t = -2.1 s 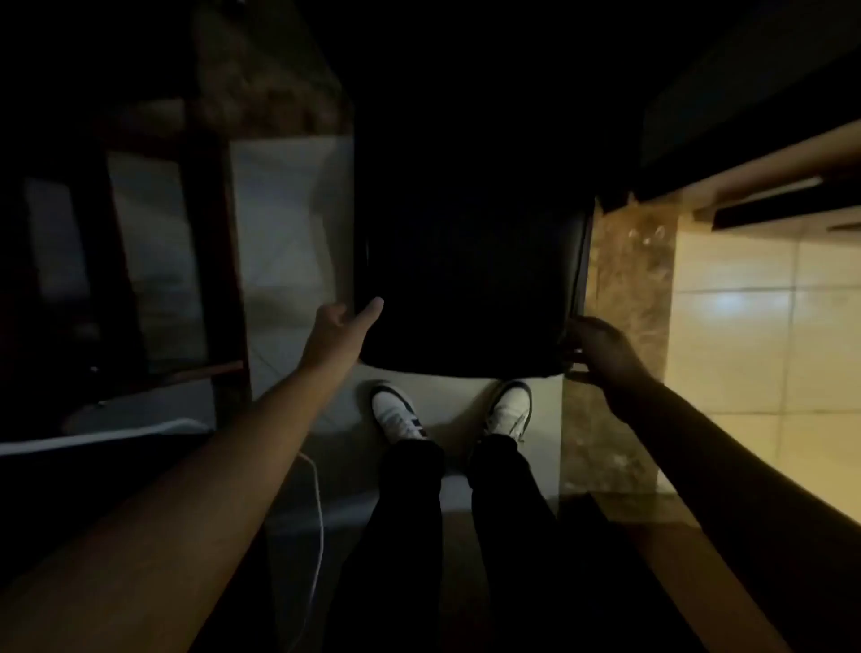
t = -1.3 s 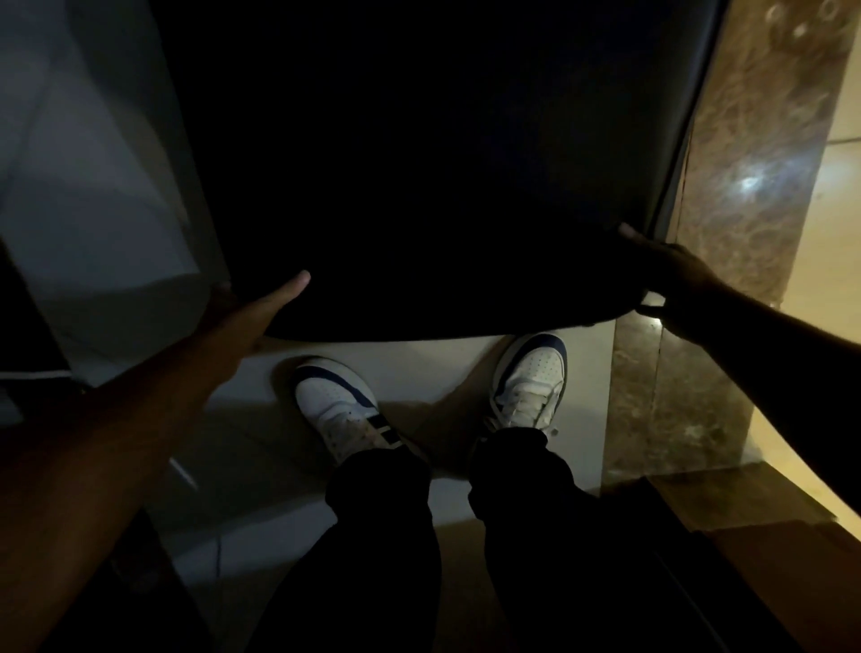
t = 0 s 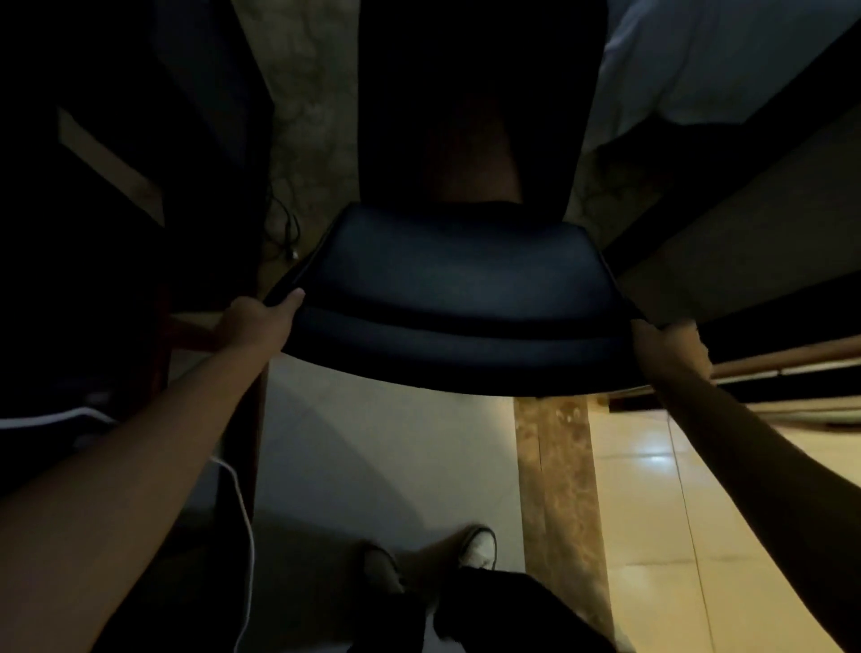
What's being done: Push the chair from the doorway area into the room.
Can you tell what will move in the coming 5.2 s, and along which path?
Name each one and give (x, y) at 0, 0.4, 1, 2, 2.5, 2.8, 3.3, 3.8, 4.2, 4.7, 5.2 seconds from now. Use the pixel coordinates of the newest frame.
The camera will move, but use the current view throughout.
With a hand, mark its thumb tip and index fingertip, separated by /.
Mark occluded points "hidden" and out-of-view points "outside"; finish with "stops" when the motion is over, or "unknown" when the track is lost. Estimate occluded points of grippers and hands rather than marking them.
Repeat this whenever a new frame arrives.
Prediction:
black office chair: (460, 236) outside outside outside outside outside outside outside outside outside outside
left hand: (300, 286)/(264, 311) outside outside outside outside outside outside outside outside outside outside
right hand: (637, 321)/(664, 332) (717, 31)/(713, 51) outside outside outside outside outside outside outside outside outside

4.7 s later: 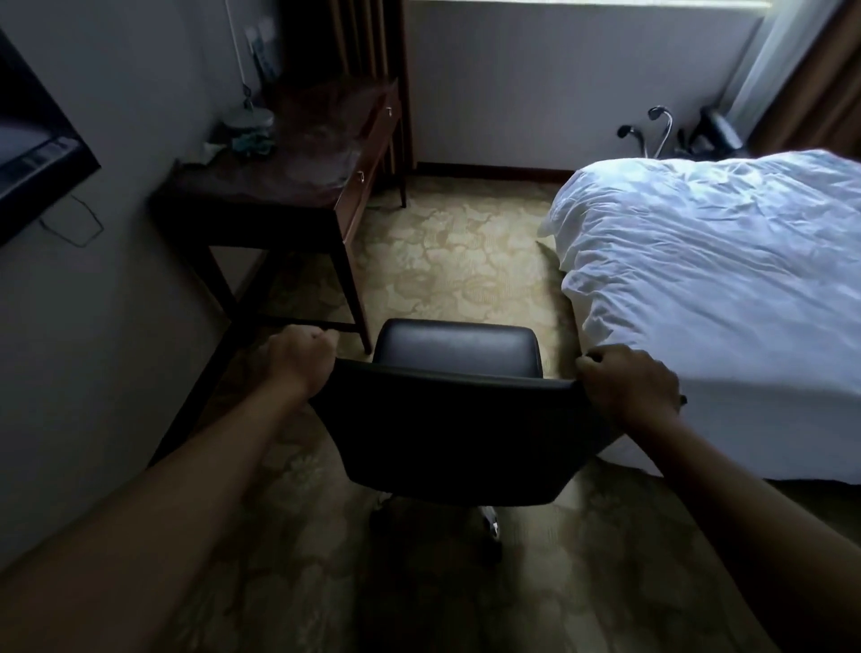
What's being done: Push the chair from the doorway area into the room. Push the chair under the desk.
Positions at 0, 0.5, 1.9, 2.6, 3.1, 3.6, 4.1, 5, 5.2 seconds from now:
black office chair: (455, 420) (494, 253) (527, 123) (550, 88) (535, 71) (528, 61) (527, 66) (477, 62) (458, 62)
left hand: (332, 328)/(335, 354) (401, 214)/(401, 241) (533, 119)/(537, 130) (549, 98)/(553, 108) (539, 79)/(544, 84) (523, 71)/(528, 76) (518, 79)/(523, 87) (462, 69)/(471, 74) (439, 71)/(443, 80)
right hand: (587, 358)/(588, 378) (576, 207)/(578, 225) (536, 97)/(536, 103) (554, 84)/(558, 92) (564, 80)/(545, 85) (547, 65)/(528, 78) (540, 71)/(523, 79) (480, 71)/(470, 73) (459, 65)/(449, 69)

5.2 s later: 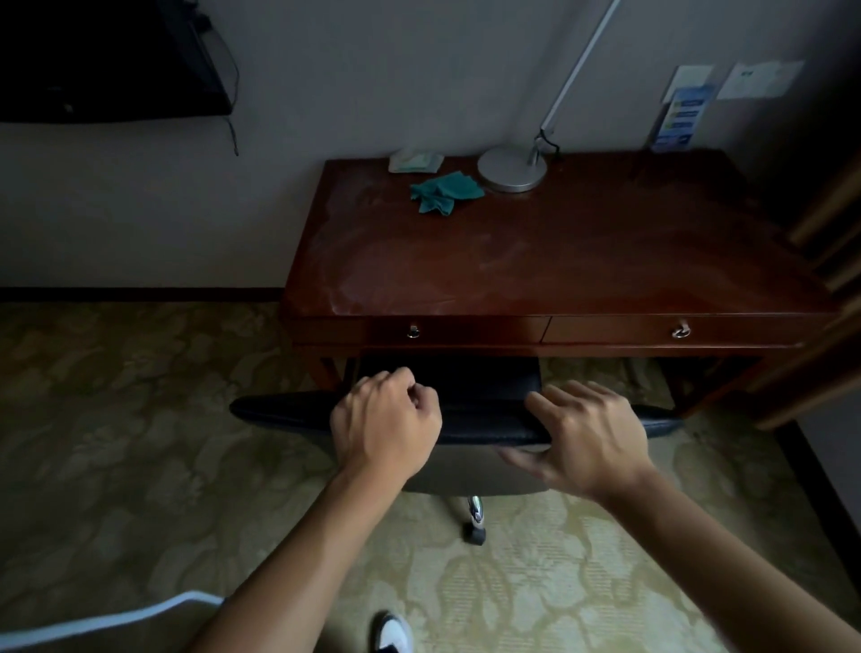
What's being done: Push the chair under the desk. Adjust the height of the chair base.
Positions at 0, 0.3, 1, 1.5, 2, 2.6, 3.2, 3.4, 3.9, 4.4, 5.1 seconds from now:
black office chair: (457, 431) (473, 345) (558, 353) (531, 320) (467, 294) (422, 302) (423, 285) (431, 309) (489, 329) hidden hidden
left hand: (416, 384)/(412, 403) (432, 311)/(423, 328) (511, 330)/(502, 359) (454, 281)/(458, 308) (401, 240)/(400, 266) (387, 261)/(382, 286) (387, 248)/(381, 266) (386, 262)/(381, 280) (638, 289)/(630, 302) outside unknown
right hand: (497, 439)/(536, 416) (498, 354)/(532, 339) (579, 345)/(593, 316) (535, 315)/(550, 293) (483, 282)/(504, 269) (465, 316)/(480, 291) (460, 287)/(484, 282) (460, 308)/(481, 291) (715, 345)/(704, 330) outside unknown

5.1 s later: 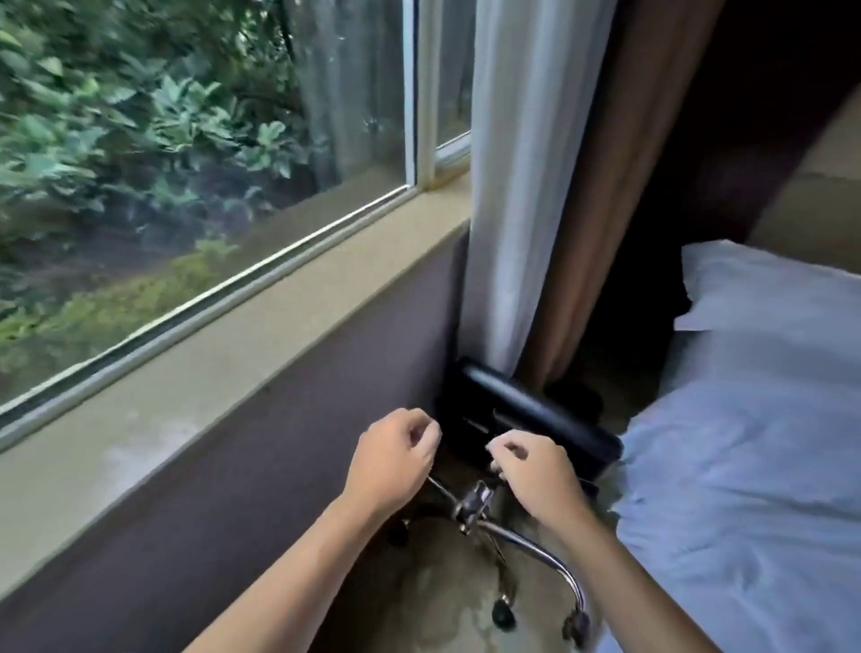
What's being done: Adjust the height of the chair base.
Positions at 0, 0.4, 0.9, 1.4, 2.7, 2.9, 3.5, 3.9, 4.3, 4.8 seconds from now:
black office chair: (518, 438) (518, 438) (524, 421) (515, 428) (478, 471) (473, 485) (450, 547) (427, 586) (455, 568) (435, 601)
left hand: (432, 423)/(433, 439) (513, 430)/(514, 434) (495, 490)/(469, 478) (488, 497)/(479, 497) (435, 611)/(425, 600) (428, 630)/(414, 621) outside outside outside outside
right hand: (495, 446)/(482, 446) (577, 445)/(567, 447) (535, 483)/(533, 484) (479, 474)/(488, 484) (444, 555)/(446, 550) (435, 573)/(441, 567) (398, 643)/(413, 628) outside outside/(393, 630) outside/(392, 615)

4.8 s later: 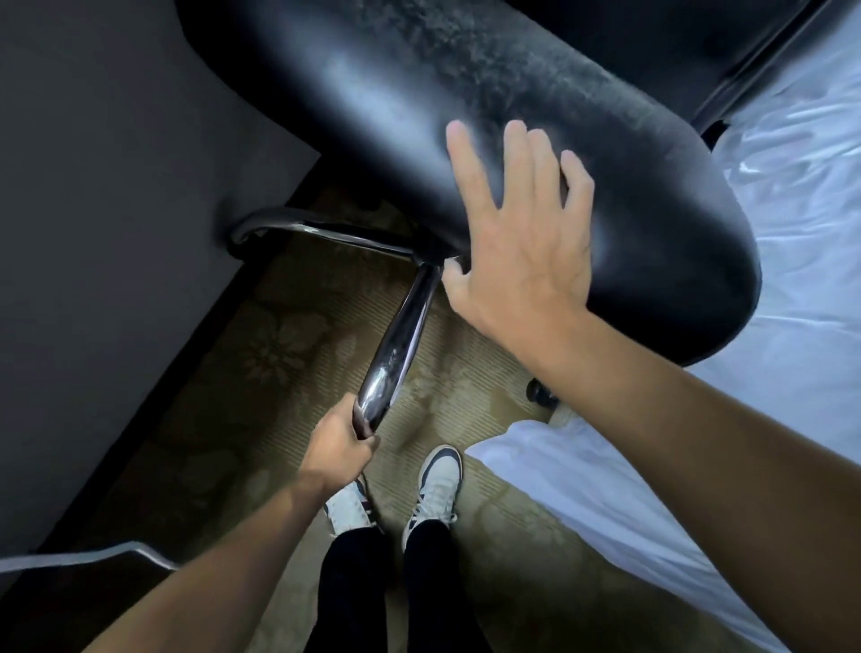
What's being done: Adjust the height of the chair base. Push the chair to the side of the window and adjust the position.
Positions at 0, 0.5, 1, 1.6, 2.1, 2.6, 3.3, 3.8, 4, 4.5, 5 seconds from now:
black office chair: (518, 162) (499, 157) (465, 236) (425, 376) (511, 376) (511, 376) outside (679, 82) (624, 128) (617, 305) (510, 611)
left hand: (376, 441)/(358, 433) (336, 160)/(378, 210) (335, 338)/(375, 345) (287, 508)/(294, 523) (324, 623)/(299, 559) unknown
right hand: (466, 257)/(472, 129) (437, 316)/(436, 192) (424, 446)/(383, 362) (404, 564)/(372, 495) outside/(426, 563) unknown

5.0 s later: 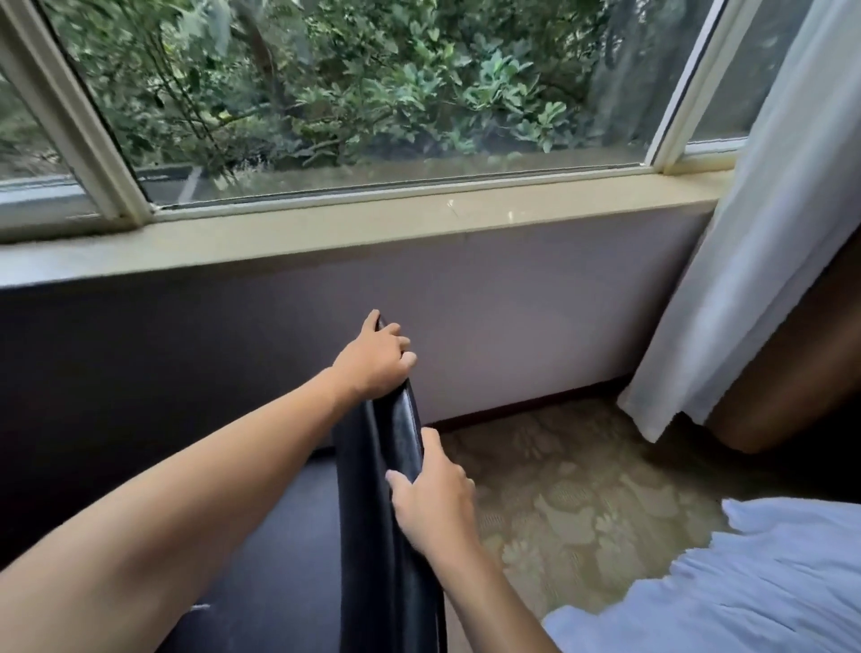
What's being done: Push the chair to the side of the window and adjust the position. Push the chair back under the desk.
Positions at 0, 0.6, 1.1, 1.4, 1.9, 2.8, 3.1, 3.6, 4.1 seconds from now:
black office chair: (352, 525) outside outside outside outside outside outside outside outside
left hand: (382, 356)/(383, 360) (216, 492)/(220, 498) outside outside outside outside (23, 642)/(41, 635) outside outside
right hand: (392, 465)/(411, 440) (172, 588)/(188, 582) outside outside (121, 554)/(154, 543) (98, 547)/(141, 524) (96, 483)/(135, 470) (32, 464)/(65, 442) outside

